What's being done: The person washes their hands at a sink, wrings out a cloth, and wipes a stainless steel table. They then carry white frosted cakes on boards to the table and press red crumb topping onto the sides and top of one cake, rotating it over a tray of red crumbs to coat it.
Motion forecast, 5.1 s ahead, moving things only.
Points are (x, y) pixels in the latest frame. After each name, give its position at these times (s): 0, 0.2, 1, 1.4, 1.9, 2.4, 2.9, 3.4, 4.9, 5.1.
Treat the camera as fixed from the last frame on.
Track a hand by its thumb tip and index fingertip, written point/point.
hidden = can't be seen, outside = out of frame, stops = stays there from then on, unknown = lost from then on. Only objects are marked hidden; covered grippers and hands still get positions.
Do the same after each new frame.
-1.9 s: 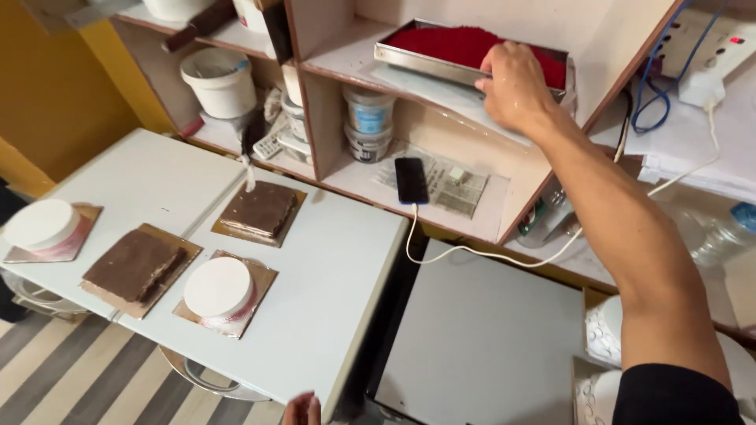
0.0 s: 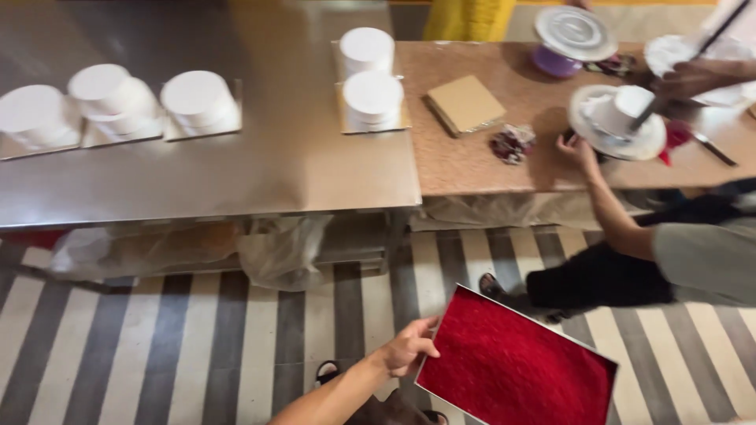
metal tray of red crumbs: (517, 364) (416, 318) (198, 233) (134, 199) (88, 184) (89, 178) (91, 178) (91, 178) (116, 179) (117, 164)
round frosted cake on gold board: (198, 104) (198, 104) (198, 104) (198, 104) (198, 104) (198, 104) (200, 99) (184, 88) (167, 65) (167, 65)
two-tier white cake on gold board: (115, 103) (115, 103) (115, 103) (115, 103) (115, 103) (115, 103) (116, 100) (108, 90) (76, 51) (76, 51)
round frosted cake on gold board: (37, 118) (37, 118) (37, 118) (37, 118) (37, 118) (37, 118) (39, 123) (39, 111) (7, 62) (7, 62)
left hand: (435, 354)/(458, 320) (343, 325)/(362, 288) (142, 282)/(150, 254) (80, 240)/(91, 221) (46, 198)/(29, 219) (46, 179)/(38, 206) (52, 176)/outside (52, 154)/outside (101, 159)/(97, 149) (91, 145)/(89, 134)

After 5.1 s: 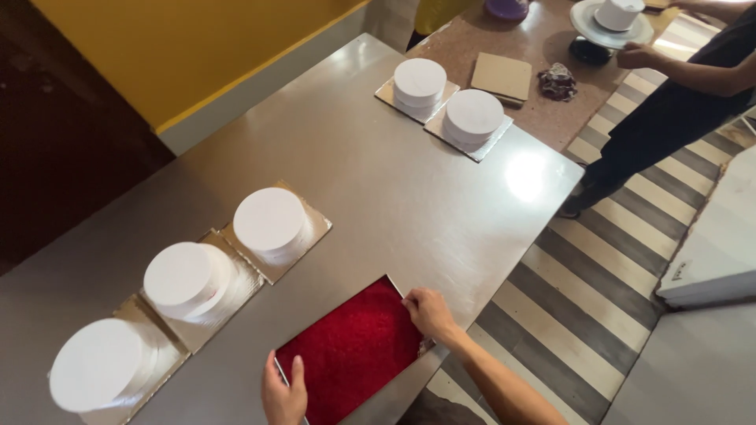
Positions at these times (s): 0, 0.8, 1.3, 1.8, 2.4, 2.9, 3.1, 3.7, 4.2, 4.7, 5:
metal tray of red crumbs: (352, 352) (352, 376) stops
round frosted cake on gold board: (274, 226) (274, 226) (274, 226) (273, 226) (325, 253) (307, 349) outside outside (272, 405) (301, 383) (300, 385)
left hand: (296, 360)/(269, 354) (352, 392)/(313, 359) (308, 361)/(288, 343) (285, 279)/(267, 277) (312, 314)/(314, 311) (251, 391)/(276, 361) outside outside outside/(247, 416) outside/(273, 390) outside/(268, 392)
right hand: (406, 302)/(408, 302) (336, 375)/(337, 340) (341, 320)/(343, 301) (325, 235)/(328, 213) (379, 253)/(372, 252) (372, 312)/(361, 313) (351, 345)/(346, 322) (350, 340)/(350, 338) (287, 378)/(289, 382) (274, 370)/(258, 365) (283, 351)/(270, 344)

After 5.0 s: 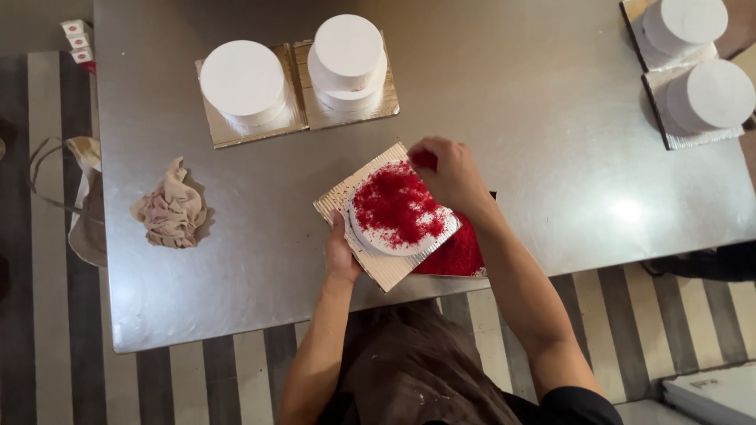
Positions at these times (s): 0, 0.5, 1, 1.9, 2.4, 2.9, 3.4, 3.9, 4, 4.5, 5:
round frosted cake on gold board: (396, 210) (360, 201) (364, 194) (368, 195) (380, 200) (385, 188) (371, 193) (390, 200) (381, 208) (357, 206) (362, 206)
left hand: (333, 213)/(358, 199) (303, 219)/(324, 204) (309, 219)/(326, 201) (314, 210)/(332, 193) (308, 198)/(330, 183) (311, 187)/(332, 170) (304, 190)/(327, 175) (317, 224)/(339, 212) (317, 229)/(334, 216) (298, 232)/(314, 217) (307, 230)/(321, 214)
right hand: (421, 170)/(412, 157) (456, 199)/(463, 191) (480, 196)/(472, 191) (456, 215)/(456, 208) (449, 216)/(451, 196) (454, 212)/(456, 189) (450, 208)/(449, 191) (431, 211)/(419, 208) (435, 215)/(422, 214) (444, 218)/(448, 204) (448, 211)/(454, 192)

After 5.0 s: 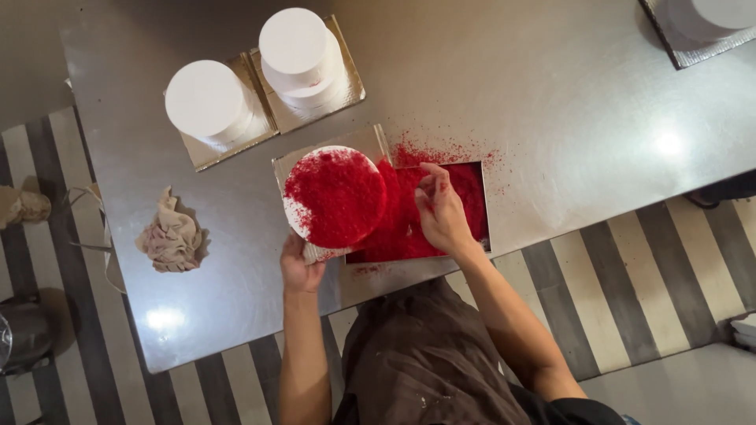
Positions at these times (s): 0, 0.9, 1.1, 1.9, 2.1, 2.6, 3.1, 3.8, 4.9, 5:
round frosted cake on gold board: (334, 197) (352, 199) (347, 186) (336, 188) (336, 186) (336, 184) (339, 187) (338, 172) (330, 198) (332, 195)
left hand: (292, 229)/(304, 211) (284, 210)/(308, 199) (271, 214)/(304, 192) (279, 213)/(299, 192) (278, 210)/(297, 189) (263, 196)/(283, 172) (268, 195)/(290, 177) (268, 222)/(299, 185) (248, 189)/(286, 173) (246, 197)/(290, 174)
right hand: (424, 185)/(427, 165) (407, 167)/(399, 162) (403, 170)/(391, 173) (423, 169)/(421, 161) (425, 173)/(424, 157) (412, 189)/(402, 159) (416, 194)/(405, 171) (400, 199)/(394, 194) (409, 186)/(404, 175) (403, 192)/(391, 185)

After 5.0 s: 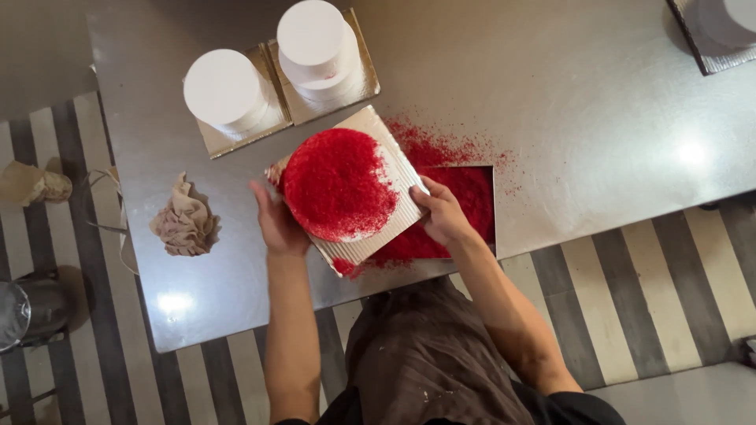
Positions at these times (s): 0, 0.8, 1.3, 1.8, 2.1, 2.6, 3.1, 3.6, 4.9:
round frosted cake on gold board: (341, 187) (323, 156) (328, 164) (350, 159) (345, 159) (343, 155) (327, 145) (338, 152) (344, 154)
left hand: (257, 184)/(301, 164) (264, 199)/(279, 174) (273, 204)/(288, 182) (290, 200)/(305, 177) (282, 195)/(301, 172) (280, 186)/(300, 165) (277, 192)/(293, 170) (282, 194)/(298, 171) (290, 198)/(304, 174)
right hand: (412, 187)/(401, 179) (416, 176)/(437, 154) (407, 225)/(407, 198) (422, 159)/(423, 140) (433, 173)/(440, 153) (424, 186)/(420, 156) (416, 204)/(414, 190) (435, 156)/(438, 136) (402, 191)/(403, 173)

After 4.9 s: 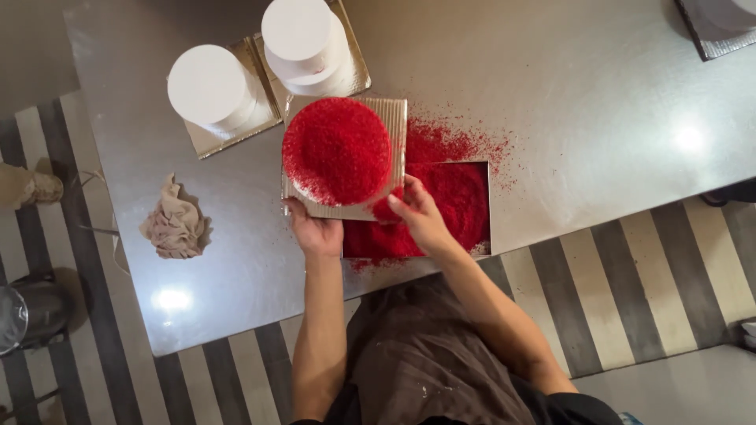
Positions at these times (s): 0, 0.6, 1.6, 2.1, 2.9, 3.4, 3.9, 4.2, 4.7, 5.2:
round frosted cake on gold board: (338, 152) (358, 185) (335, 172) (339, 173) (346, 175) (330, 189) (335, 191) (330, 191) (326, 181) (336, 180)
left hand: (284, 199)/(297, 174) (276, 188)/(309, 171) (269, 207)/(290, 182) (258, 200)/(282, 172) (259, 221)/(295, 189) (266, 206)/(288, 184) (271, 212)/(291, 187) (272, 211)/(293, 187) (267, 211)/(285, 183) (267, 206)/(288, 179)
right hand: (397, 189)/(399, 170) (436, 160)/(423, 155) (425, 167)/(434, 147) (422, 189)/(411, 155) (407, 204)/(400, 186) (396, 223)/(405, 190) (418, 168)/(412, 158) (429, 191)/(440, 170) (430, 182)/(429, 182) (433, 177)/(427, 152)

